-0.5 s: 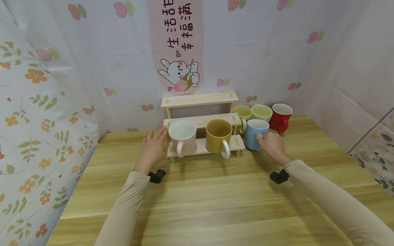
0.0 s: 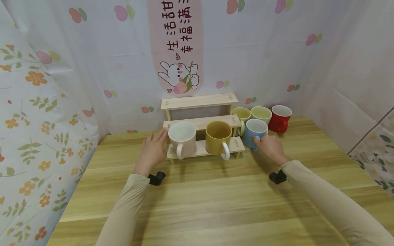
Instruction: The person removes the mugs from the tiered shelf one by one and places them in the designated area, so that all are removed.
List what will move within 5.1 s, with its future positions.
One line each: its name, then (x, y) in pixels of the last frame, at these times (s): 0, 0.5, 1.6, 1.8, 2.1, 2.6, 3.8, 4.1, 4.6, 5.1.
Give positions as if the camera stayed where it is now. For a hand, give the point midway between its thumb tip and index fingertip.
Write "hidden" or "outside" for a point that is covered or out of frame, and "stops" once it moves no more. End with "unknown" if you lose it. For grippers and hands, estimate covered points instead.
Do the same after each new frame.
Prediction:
mustard mug with white handle: (218, 138) (218, 138) (218, 138) (218, 138) (218, 138) (218, 138) (245, 144) (264, 142) (282, 142) (280, 141)
right hand: (262, 143) (260, 142) (253, 143) (248, 144) (237, 147) (226, 151) (258, 155) (277, 154) (294, 151) (291, 149)

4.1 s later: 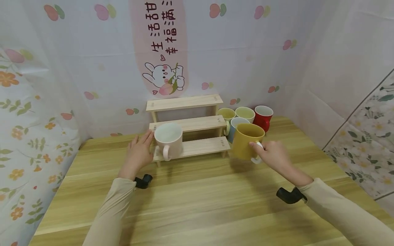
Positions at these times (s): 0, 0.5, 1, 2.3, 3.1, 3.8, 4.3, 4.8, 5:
mustard mug with white handle: (248, 141) (265, 141) (263, 139) (261, 128) stops
right hand: (260, 152) (275, 149) (273, 147) (267, 140) (247, 140) (211, 147) (182, 155) (175, 159) (178, 158)

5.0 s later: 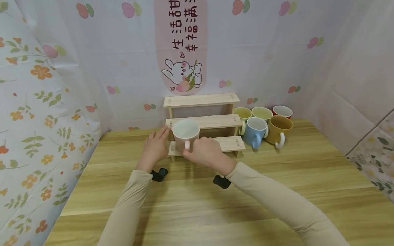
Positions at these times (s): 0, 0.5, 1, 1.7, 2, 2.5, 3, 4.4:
pale pink mug: (186, 135) (190, 135) (190, 137) (212, 147) (229, 150) (261, 156) (274, 155) (273, 143)
right hand: (194, 155) (203, 149) (203, 149) (226, 158) (243, 163) (276, 171) (289, 167) (282, 156)

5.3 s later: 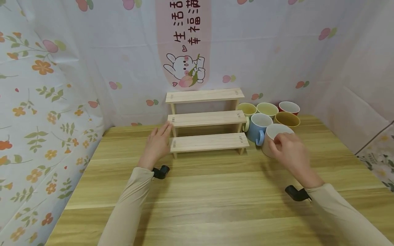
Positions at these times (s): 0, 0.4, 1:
right hand: (276, 143) (265, 139) (252, 135)

